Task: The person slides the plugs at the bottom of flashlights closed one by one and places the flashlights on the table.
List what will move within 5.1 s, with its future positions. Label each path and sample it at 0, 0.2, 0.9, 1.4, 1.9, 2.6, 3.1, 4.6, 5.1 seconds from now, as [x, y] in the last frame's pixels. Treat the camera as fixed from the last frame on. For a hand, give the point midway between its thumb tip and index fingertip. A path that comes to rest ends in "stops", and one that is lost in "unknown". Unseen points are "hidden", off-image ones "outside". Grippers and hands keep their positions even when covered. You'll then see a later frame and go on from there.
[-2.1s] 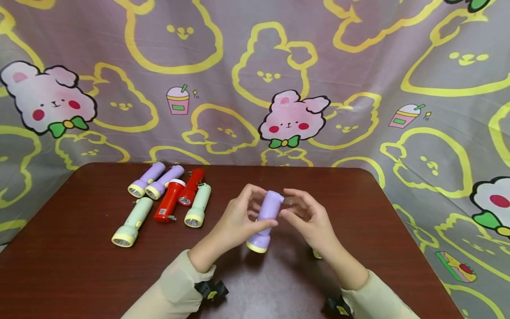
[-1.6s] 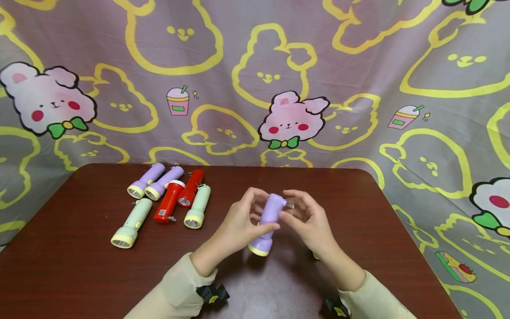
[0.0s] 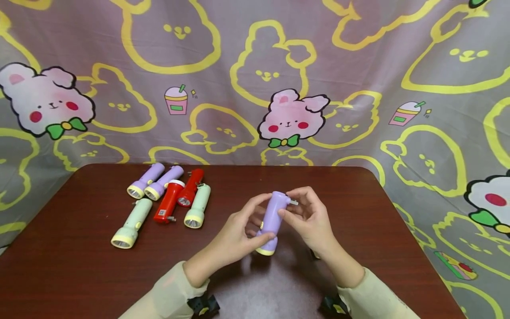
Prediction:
right hand: [284, 205] [283, 207] [283, 209] [282, 209] [282, 209] [279, 210] [277, 209] [282, 210] [307, 210]

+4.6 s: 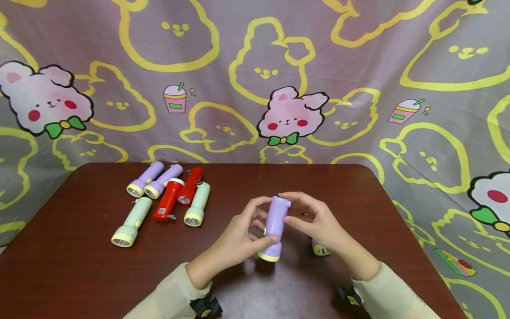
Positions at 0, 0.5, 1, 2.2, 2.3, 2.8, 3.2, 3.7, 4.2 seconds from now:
purple flashlight with yellow rim: [275, 229] [274, 227] [279, 226] [291, 228] [290, 228] [292, 229] [294, 229] [296, 231] [299, 232]
left hand: [276, 221] [276, 219] [279, 217] [291, 218] [291, 218] [293, 219] [295, 219] [297, 223] [298, 224]
right hand: [282, 208] [307, 208] [316, 218] [315, 227] stops

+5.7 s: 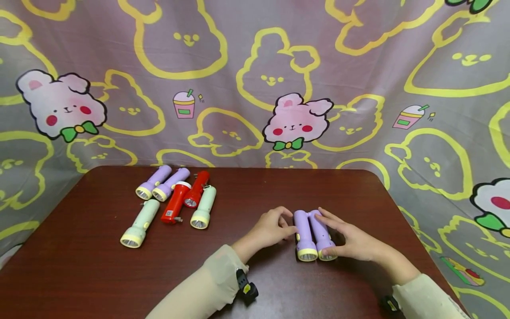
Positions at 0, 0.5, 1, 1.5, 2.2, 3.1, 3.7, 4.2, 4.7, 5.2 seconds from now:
pale green flashlight with yellow rim: [204, 207] [204, 207] [204, 207] [204, 207] [204, 207] [206, 206] [205, 207] [209, 207] [211, 206] [217, 204]
left hand: [295, 224] [273, 211] [252, 203] [226, 198] [203, 200] [204, 204] [205, 205] [207, 205] [209, 205] [214, 204]

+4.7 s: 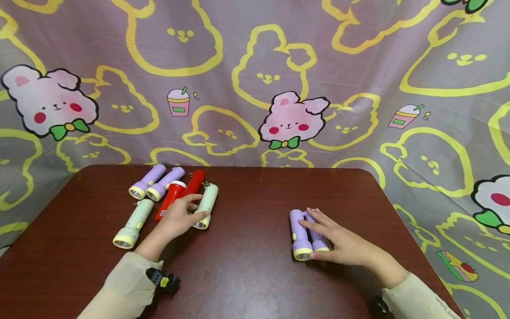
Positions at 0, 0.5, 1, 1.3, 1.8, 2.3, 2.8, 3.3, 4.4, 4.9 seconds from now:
pale green flashlight with yellow rim: [206, 206] [212, 204] [216, 205] [219, 206] [223, 208] [233, 205] [244, 208] [248, 211] [258, 216] [262, 217]
left hand: [205, 205] [210, 204] [213, 206] [215, 207] [219, 209] [230, 209] [240, 213] [244, 216] [253, 222] [257, 223]

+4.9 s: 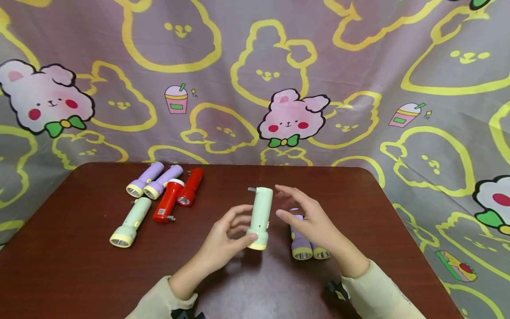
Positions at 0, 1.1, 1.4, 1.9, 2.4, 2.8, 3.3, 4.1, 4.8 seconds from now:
right hand: [276, 201] [259, 202] [258, 202] [256, 205] [257, 206] [259, 208] [260, 207] stops

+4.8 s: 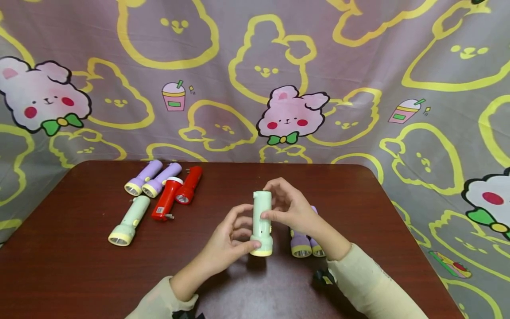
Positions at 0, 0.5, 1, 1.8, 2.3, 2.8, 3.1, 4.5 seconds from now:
pale green flashlight with yellow rim: [262, 223] [262, 221] [256, 222] [261, 226] [267, 227] [271, 229] [272, 229] [281, 232]
left hand: [258, 226] [258, 224] [255, 225] [259, 229] [266, 229] [270, 231] [271, 231] [280, 231]
right hand: [262, 204] [261, 203] [280, 205] [296, 220] [295, 225] stops

